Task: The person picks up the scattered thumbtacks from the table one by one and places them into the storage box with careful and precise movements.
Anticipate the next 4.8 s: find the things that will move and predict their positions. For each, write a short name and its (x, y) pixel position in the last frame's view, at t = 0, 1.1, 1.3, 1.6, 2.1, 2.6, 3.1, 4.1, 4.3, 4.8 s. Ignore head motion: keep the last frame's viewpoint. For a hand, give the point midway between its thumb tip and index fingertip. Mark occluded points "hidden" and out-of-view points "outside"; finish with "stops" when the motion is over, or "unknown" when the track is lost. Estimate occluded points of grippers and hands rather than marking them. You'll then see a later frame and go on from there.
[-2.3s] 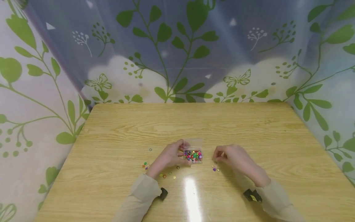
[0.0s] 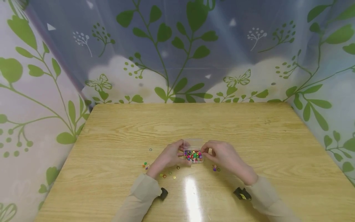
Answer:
gold thumbtack: (219, 170) (218, 169) (218, 169) (214, 159) (199, 152) hidden hidden hidden hidden hidden
right hand: (202, 151) (216, 167) (216, 165) (213, 156) (199, 151) (207, 152) (214, 159) (200, 145) (202, 147) (210, 162)

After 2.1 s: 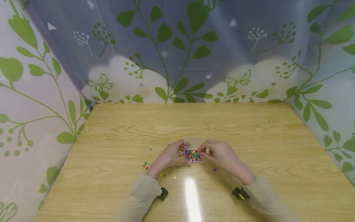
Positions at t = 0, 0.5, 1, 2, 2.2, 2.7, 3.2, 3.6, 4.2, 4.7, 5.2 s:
purple thumbtack: (215, 169) (215, 169) (215, 169) (215, 169) (215, 169) (215, 169) (215, 169) (215, 169) (215, 169) (214, 169) (210, 161)
small gold thumbtack: (212, 166) (212, 166) (212, 166) hidden hidden (211, 165) (210, 159) (202, 152) hidden hidden hidden
right hand: (199, 151) (207, 152) (214, 159) (200, 145) (202, 147) (210, 162) (211, 156) (202, 150) (207, 155) (211, 167) (209, 159)

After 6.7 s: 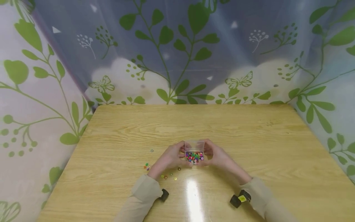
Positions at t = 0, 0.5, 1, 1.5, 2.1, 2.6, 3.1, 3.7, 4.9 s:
blue-rimmed thumbtack: (152, 150) (152, 150) (152, 150) (151, 151) (175, 149) (193, 156) hidden hidden hidden
left hand: (191, 155) (190, 154) (154, 142) (153, 148) (175, 146) (192, 153) (178, 148) (172, 156) (181, 149)

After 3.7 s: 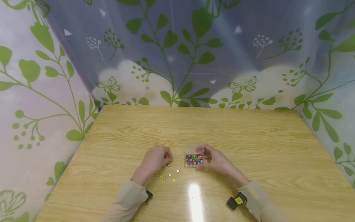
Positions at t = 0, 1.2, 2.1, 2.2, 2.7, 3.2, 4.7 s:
dark-rimmed thumbtack: hidden hidden (165, 157) (167, 155) (185, 152) hidden hidden
blue thumbtack: (162, 159) (162, 159) (162, 159) (162, 159) hidden hidden (167, 154)
left hand: (172, 157) (181, 150) (167, 153) (168, 152) (186, 151) (185, 150) (169, 152)

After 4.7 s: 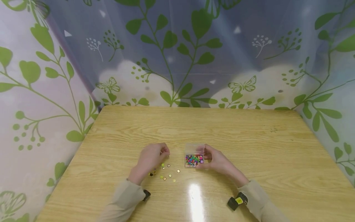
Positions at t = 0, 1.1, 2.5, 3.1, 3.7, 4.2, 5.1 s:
green thumbtack: (147, 164) (147, 164) (173, 158) (190, 157) hidden hidden hidden
orange thumbtack: hidden (145, 167) (145, 167) (145, 167) (145, 167) (145, 167) (164, 154)
left hand: (170, 152) (160, 146) (173, 156) (189, 154) (158, 149) (148, 163) (165, 152)

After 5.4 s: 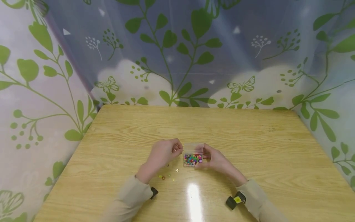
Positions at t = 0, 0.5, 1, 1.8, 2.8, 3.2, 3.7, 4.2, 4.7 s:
yellow thumbtack: (162, 164) (162, 163) (162, 163) (179, 159) hidden hidden hidden hidden hidden
red-rimmed brass thumbtack: (168, 165) (168, 165) (168, 165) (168, 165) (168, 165) (169, 163) (188, 156) hidden hidden
left hand: (181, 149) (186, 150) (164, 159) (180, 156) (169, 160) (170, 159) (188, 154) (178, 152) (164, 163)

